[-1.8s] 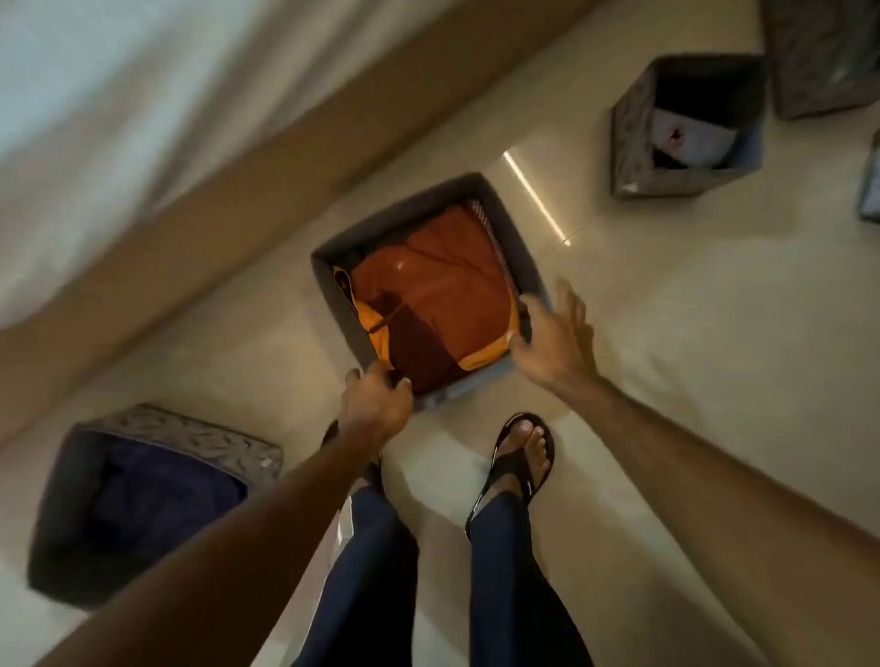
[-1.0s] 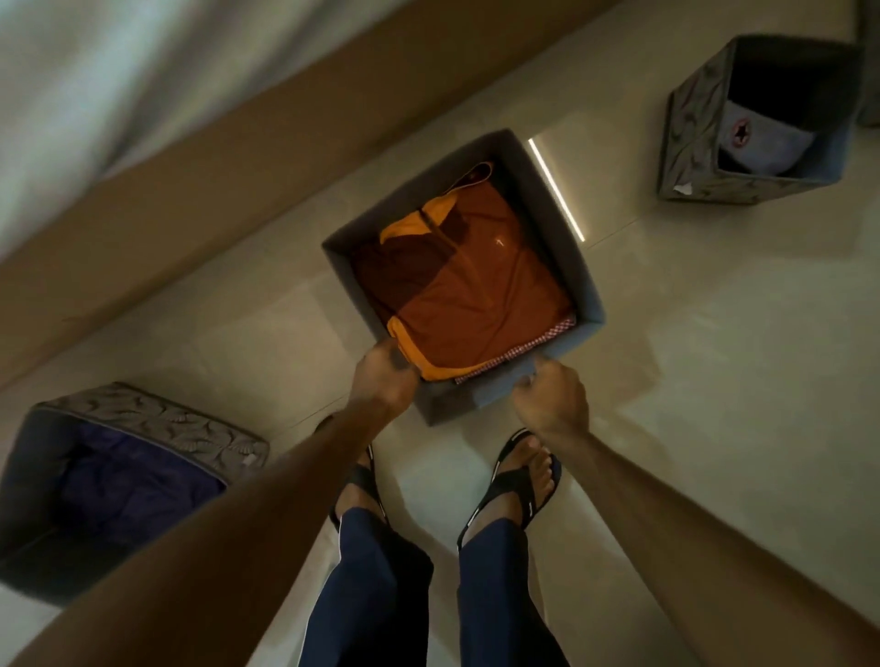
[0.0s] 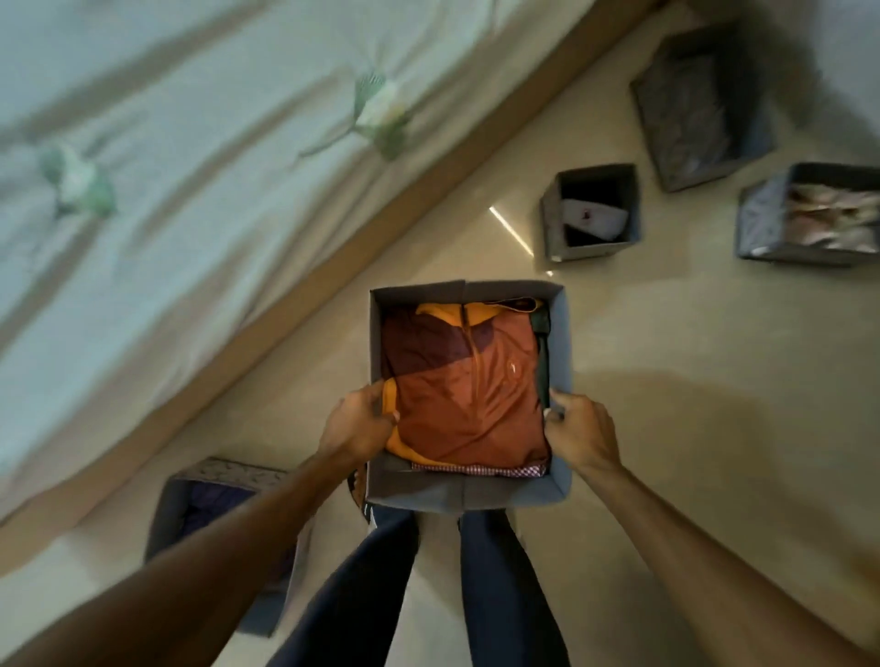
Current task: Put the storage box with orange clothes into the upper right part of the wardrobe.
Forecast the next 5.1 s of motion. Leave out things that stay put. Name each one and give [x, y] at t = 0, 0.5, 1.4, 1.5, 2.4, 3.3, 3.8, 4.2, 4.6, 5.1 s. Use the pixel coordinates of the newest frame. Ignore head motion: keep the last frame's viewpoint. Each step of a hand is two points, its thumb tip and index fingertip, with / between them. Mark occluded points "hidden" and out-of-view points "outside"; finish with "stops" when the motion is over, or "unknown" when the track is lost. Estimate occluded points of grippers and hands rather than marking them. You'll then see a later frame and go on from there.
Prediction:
storage box with orange clothes: [469, 395] outside hidden hidden hidden hidden hidden hidden hidden hidden
left hand: [396, 410]/[389, 380] [824, 541]/[707, 322] unknown
right hand: [553, 408]/[554, 386] outside unknown

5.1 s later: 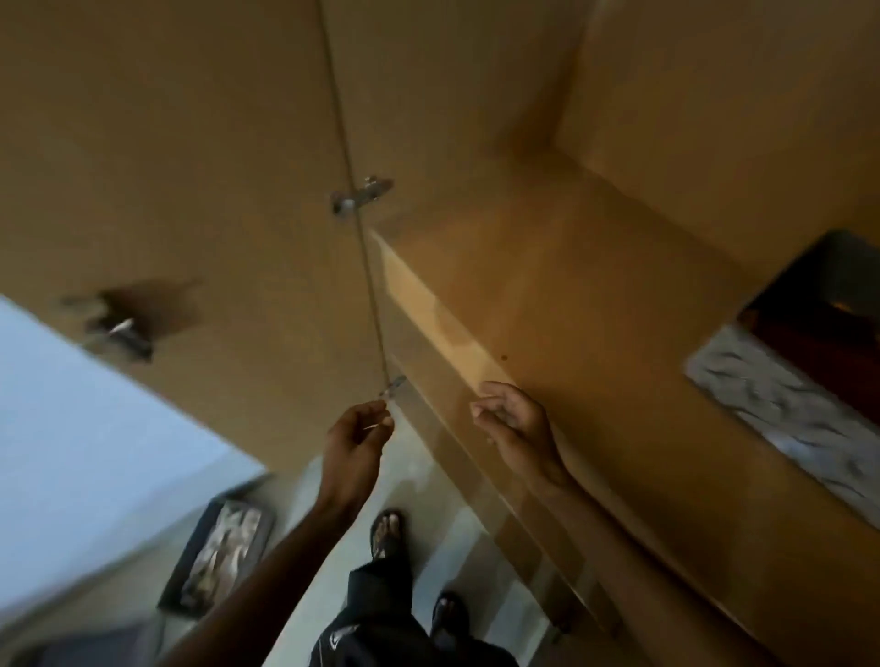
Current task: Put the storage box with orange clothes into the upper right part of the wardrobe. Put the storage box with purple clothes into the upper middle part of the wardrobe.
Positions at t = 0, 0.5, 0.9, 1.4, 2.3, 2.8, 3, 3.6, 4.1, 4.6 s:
left hand: [386, 423]/[386, 407] outside outside outside outside outside outside unknown
right hand: [474, 412]/[476, 390] [139, 617]/[140, 594] outside outside outside outside outside outside outside outside

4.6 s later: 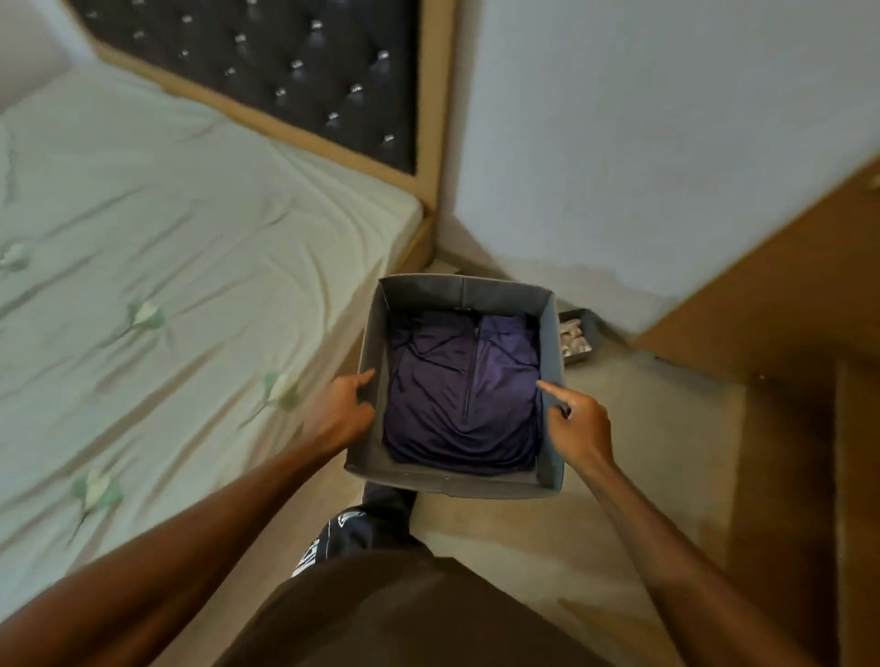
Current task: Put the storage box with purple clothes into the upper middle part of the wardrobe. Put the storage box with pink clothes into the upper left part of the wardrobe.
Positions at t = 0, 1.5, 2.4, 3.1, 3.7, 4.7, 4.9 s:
storage box with purple clothes: [461, 385] outside outside outside stops
left hand: [362, 409]/[374, 366] outside outside outside outside [760, 312]/[758, 303] [693, 295]/[688, 287]
right hand: [559, 409]/[540, 380] outside outside outside outside [842, 315]/[833, 303] [771, 295]/[768, 284]

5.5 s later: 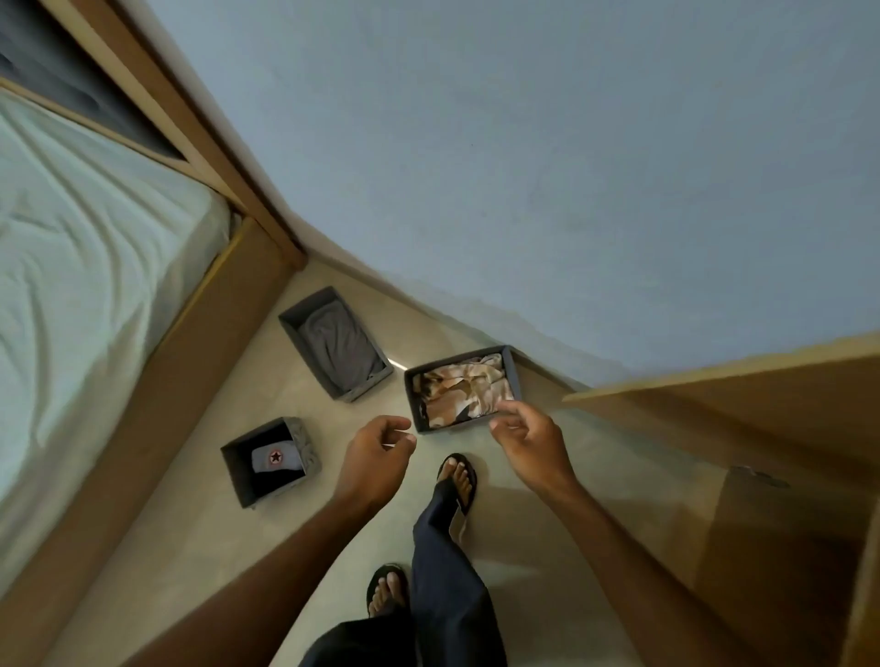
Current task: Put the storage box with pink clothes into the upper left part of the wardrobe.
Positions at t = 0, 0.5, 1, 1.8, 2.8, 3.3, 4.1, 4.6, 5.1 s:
storage box with pink clothes: [463, 391] [460, 387] [452, 414] outside hidden hidden hidden hidden hidden
left hand: [410, 435]/[411, 423] [427, 415]/[421, 409] [420, 432]/[416, 426] outside/[423, 661] unknown
right hand: [493, 424]/[492, 407] [498, 399]/[501, 394] [503, 419]/[505, 424] outside unknown

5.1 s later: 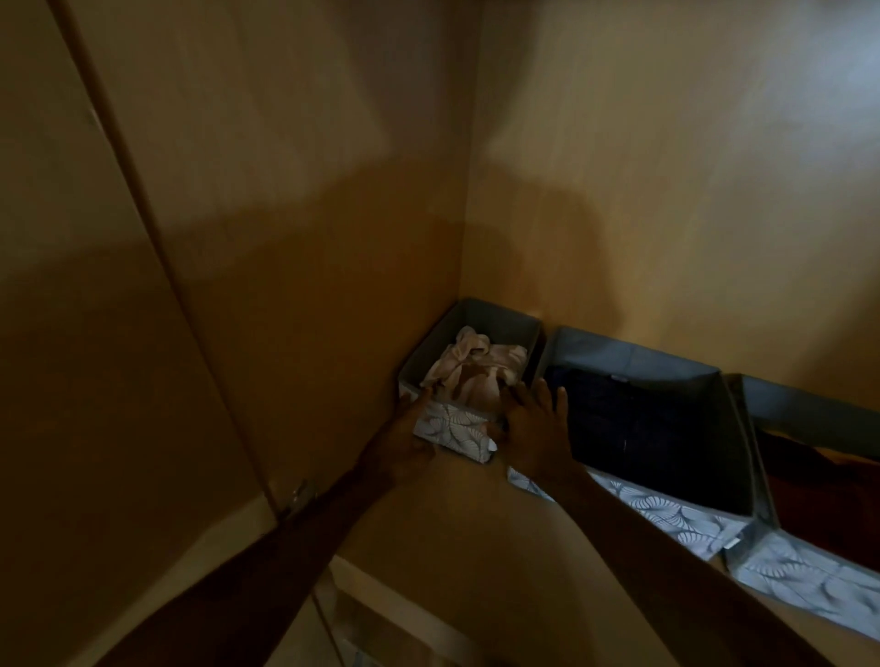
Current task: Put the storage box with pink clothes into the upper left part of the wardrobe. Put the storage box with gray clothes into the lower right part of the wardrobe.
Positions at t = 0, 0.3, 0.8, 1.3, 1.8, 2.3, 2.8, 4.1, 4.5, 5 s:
left hand: [427, 441]/[428, 386] [380, 481]/[382, 459] outside unknown
right hand: [484, 420]/[501, 387] [455, 463]/[459, 428] outside outside unknown

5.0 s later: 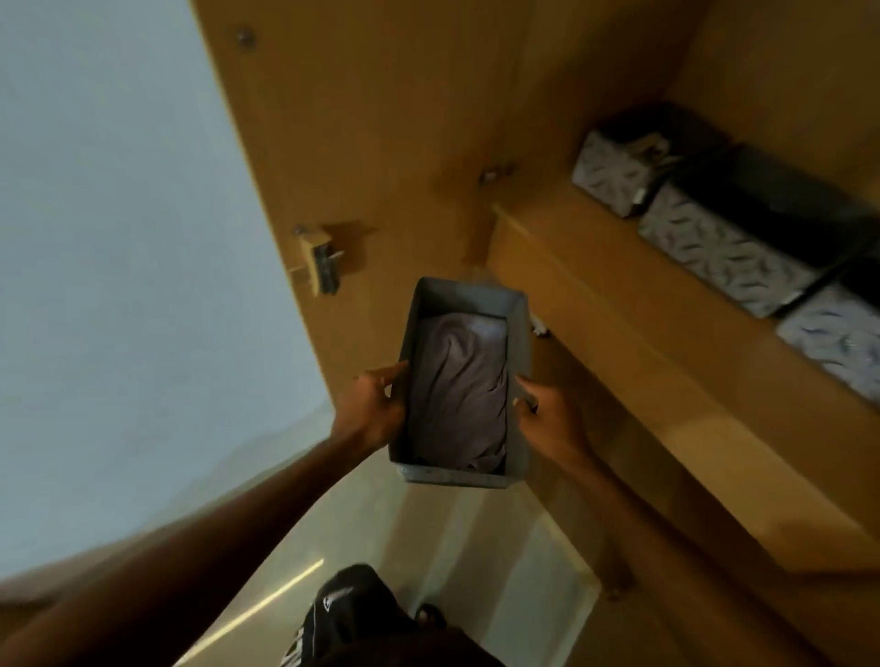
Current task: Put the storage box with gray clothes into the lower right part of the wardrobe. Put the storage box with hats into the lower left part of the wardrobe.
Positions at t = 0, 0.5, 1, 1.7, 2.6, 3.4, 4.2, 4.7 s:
storage box with gray clothes: [461, 382] [544, 318] [546, 320] [738, 339] [878, 410] outside outside hidden
left hand: [406, 380]/[412, 359] [526, 257]/[539, 254] [507, 272]/[528, 262] [692, 275]/[715, 266] [784, 377]/[789, 333] [780, 375]/[791, 334] [520, 466]/[528, 453] [240, 645]/[241, 622]
right hand: [520, 397]/[513, 369] [612, 344]/[606, 323] [606, 349]/[607, 325] [771, 392]/[767, 379] [861, 470]/outside [851, 478]/outside [591, 477]/[594, 465] [332, 583]/[332, 564]

